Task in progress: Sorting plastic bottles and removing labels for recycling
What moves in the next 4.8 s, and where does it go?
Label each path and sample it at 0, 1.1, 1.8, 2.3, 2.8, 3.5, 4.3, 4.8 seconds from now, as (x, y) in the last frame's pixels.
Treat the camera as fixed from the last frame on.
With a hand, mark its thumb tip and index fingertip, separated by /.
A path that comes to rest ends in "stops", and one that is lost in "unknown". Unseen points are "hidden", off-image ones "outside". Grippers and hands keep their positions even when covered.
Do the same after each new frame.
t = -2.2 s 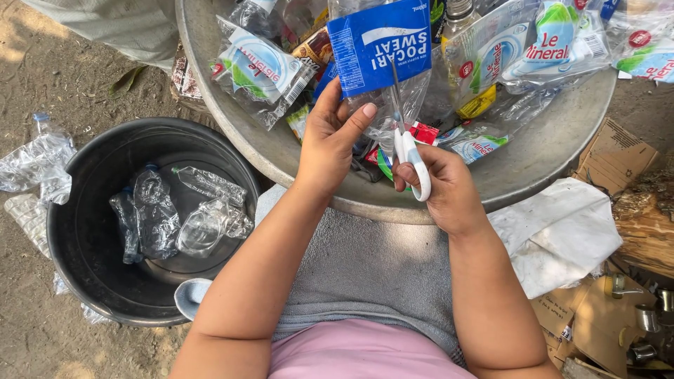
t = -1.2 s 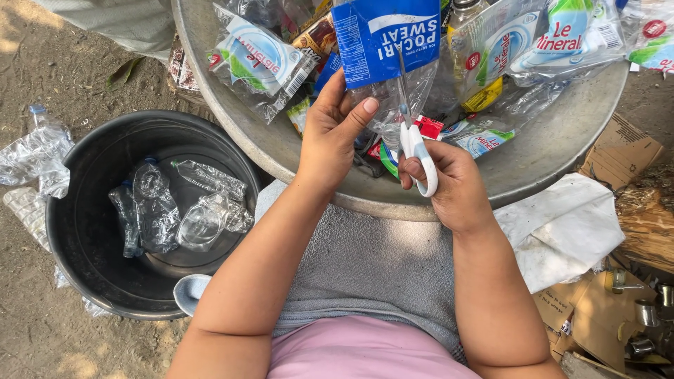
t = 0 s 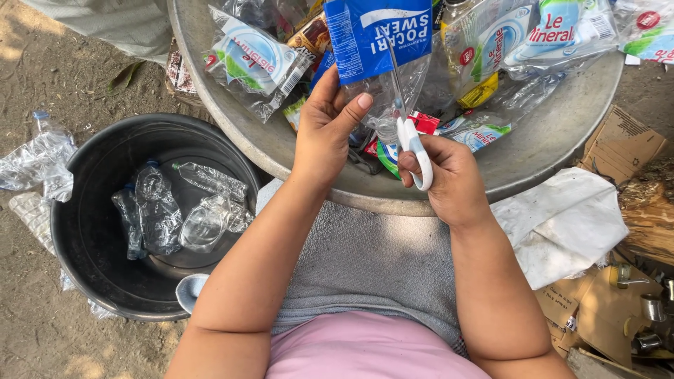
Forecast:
clear Pocari Sweat bottle: (383, 51) (406, 56) (413, 60) (416, 61) (417, 61) (402, 49) (412, 54) (410, 56)
blue Pocari Sweat label: (379, 36) (407, 49) (415, 53) (418, 53) (418, 54) (401, 44) (410, 54) (409, 54)
white-handled scissors: (405, 121) (418, 122) (422, 120) (424, 119) (424, 119) (408, 103) (418, 104) (416, 103)
left hand: (367, 103)/(352, 59) (380, 113)/(369, 67) (389, 117)/(378, 71) (390, 118)/(378, 70) (392, 118)/(378, 70) (381, 111)/(366, 65) (388, 116)/(376, 71) (390, 117)/(376, 71)
right hand: (403, 159)/(399, 161) (415, 154)/(405, 162) (416, 155)/(407, 162) (414, 153)/(407, 160) (412, 153)/(410, 161) (394, 141)/(397, 148) (401, 140)/(405, 154) (400, 136)/(404, 152)

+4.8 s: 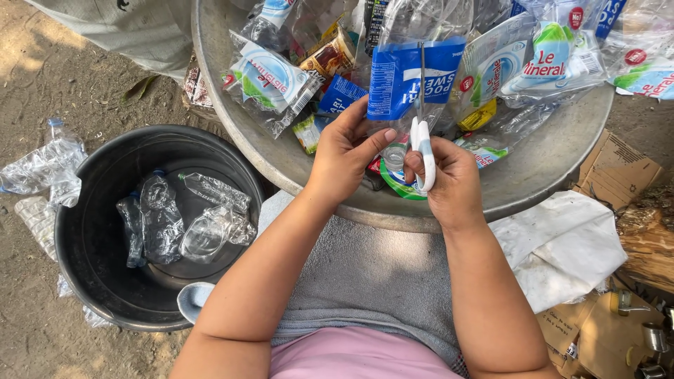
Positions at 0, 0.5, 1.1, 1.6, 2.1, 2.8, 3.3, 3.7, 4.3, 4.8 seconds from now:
clear Pocari Sweat bottle: (416, 79) (417, 80) (416, 80) (415, 79) (316, 53) (387, 69) (404, 70) (385, 73) (411, 81) (392, 77)
blue Pocari Sweat label: (415, 78) (416, 79) (415, 79) (413, 78) (313, 47) (387, 67) (409, 69) (418, 72) (437, 88) (429, 82)
white-handled scissors: (420, 122) (421, 122) (421, 122) (419, 124) (444, 142) (418, 172) stops
left hand: (395, 135)/(383, 92) (395, 135)/(383, 92) (395, 135)/(383, 92) (392, 134)/(379, 92) (323, 97)/(298, 73) (370, 117)/(359, 89) (377, 122)/(370, 90) (356, 112)/(357, 81) (412, 148)/(385, 95) (364, 118)/(373, 97)
right hand: (405, 153)/(409, 168) (404, 153)/(408, 165) (405, 153)/(408, 165) (404, 154)/(409, 168) (445, 158)/(445, 149) (412, 116)/(449, 93) (438, 90)/(470, 54) (447, 90)/(460, 64) (413, 107)/(421, 101) (428, 96)/(439, 93)

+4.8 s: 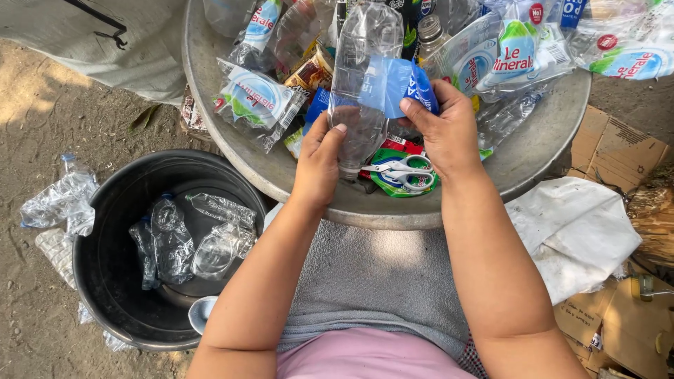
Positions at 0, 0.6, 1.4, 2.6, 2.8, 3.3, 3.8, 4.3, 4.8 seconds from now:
clear Pocari Sweat bottle: (363, 86) (359, 85) (338, 83) (385, 115) (373, 114) (378, 75) (406, 68) (283, 208) (223, 248)
blue Pocari Sweat label: (400, 87) (399, 86) (416, 73) hidden hidden (440, 132) stops
left hand: (340, 128)/(348, 107) (334, 123)/(342, 103) (309, 120)/(312, 102) (336, 130)/(325, 99) (311, 122)/(311, 97) (345, 136)/(326, 93) (291, 219)/(259, 171) (170, 353)/(125, 330) (216, 344)/(193, 320)
right hand: (399, 101)/(409, 97) (405, 95)/(413, 87) (424, 87)/(431, 81) (396, 132)/(393, 97) (411, 127)/(397, 105) (408, 121)/(404, 87) (376, 160)/(374, 128) (216, 316)/(211, 278) (216, 340)/(204, 304)

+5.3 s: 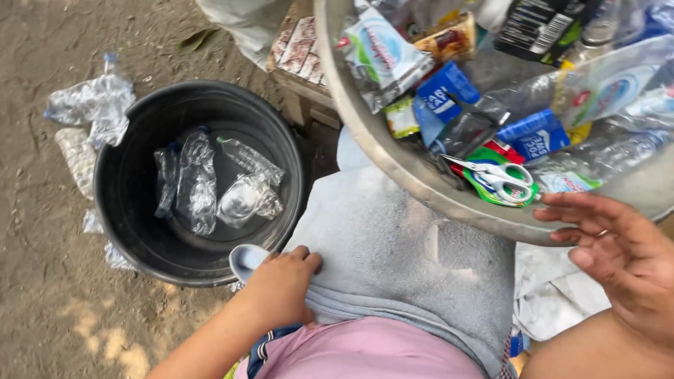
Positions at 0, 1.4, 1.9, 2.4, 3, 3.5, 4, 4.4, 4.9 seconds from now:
white-handled scissors: (493, 176) (519, 164) (616, 129) outside (538, 104) (556, 96) (562, 94) (569, 90) (563, 88)
large crushed Le Minerale bottle: (600, 89) (600, 89) (604, 25) outside (552, 35) (565, 33) (568, 31) (573, 32) (571, 38)
left hand: (308, 304)/(315, 261) (544, 98)/(561, 64) (562, 45)/(584, 25) outside (526, 21)/outside (541, 40)/(547, 18) (541, 44)/(546, 23) (540, 42)/(551, 23) (532, 61)/(568, 5)
right hand: (573, 258)/(561, 198) (551, 182)/(538, 162) (615, 148)/(626, 124) (640, 170)/(632, 104) (508, 141)/(517, 129) (530, 130)/(524, 133) (535, 123)/(528, 127) (539, 120)/(532, 122) (530, 115)/(528, 120)

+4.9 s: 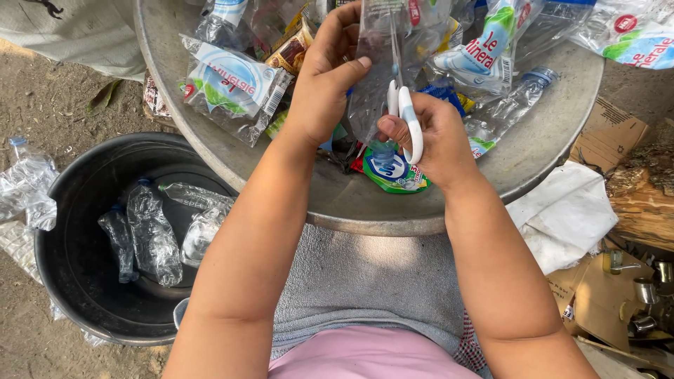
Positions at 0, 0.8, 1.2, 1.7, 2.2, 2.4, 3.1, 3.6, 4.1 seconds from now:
large crushed Le Minerale bottle: (400, 32) (397, 27) (389, 23) stops
left hand: (365, 70)/(368, 10) (380, 82)/(393, 47) (376, 78)/(387, 49) (387, 78)/(401, 50) (382, 82)/(398, 52) (384, 80)/(396, 53) stops
right hand: (379, 126)/(385, 127) (383, 135)/(387, 131) (386, 135)/(390, 135) (386, 138)/(388, 136) stops

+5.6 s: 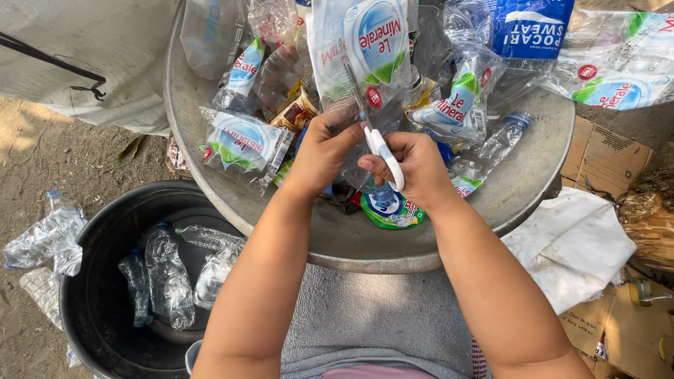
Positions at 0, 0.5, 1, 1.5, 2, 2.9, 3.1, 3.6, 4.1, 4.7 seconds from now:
white-handled scissors: (370, 128) (372, 129) (378, 128) (387, 129) (388, 128) (398, 128) (402, 131) (403, 127) stops
large crushed Le Minerale bottle: (364, 72) (367, 72) (374, 75) (381, 74) (385, 75) (396, 76) (401, 78) (403, 76) stops
left hand: (368, 126)/(375, 117) (372, 128)/(377, 121) (374, 132)/(380, 122) (379, 136)/(387, 123) (382, 137)/(392, 127) (386, 146)/(402, 133) (387, 148)/(402, 138) (388, 149)/(401, 139) (388, 152)/(400, 146) (388, 150)/(401, 147)
right hand: (358, 160)/(372, 170) (355, 161)/(374, 173) (363, 160)/(379, 168) (372, 165)/(382, 166) (373, 165)/(385, 169) (377, 169)/(392, 170) (377, 176)/(396, 168) (375, 170)/(394, 169) (380, 169)/(396, 169) (381, 166)/(396, 169)

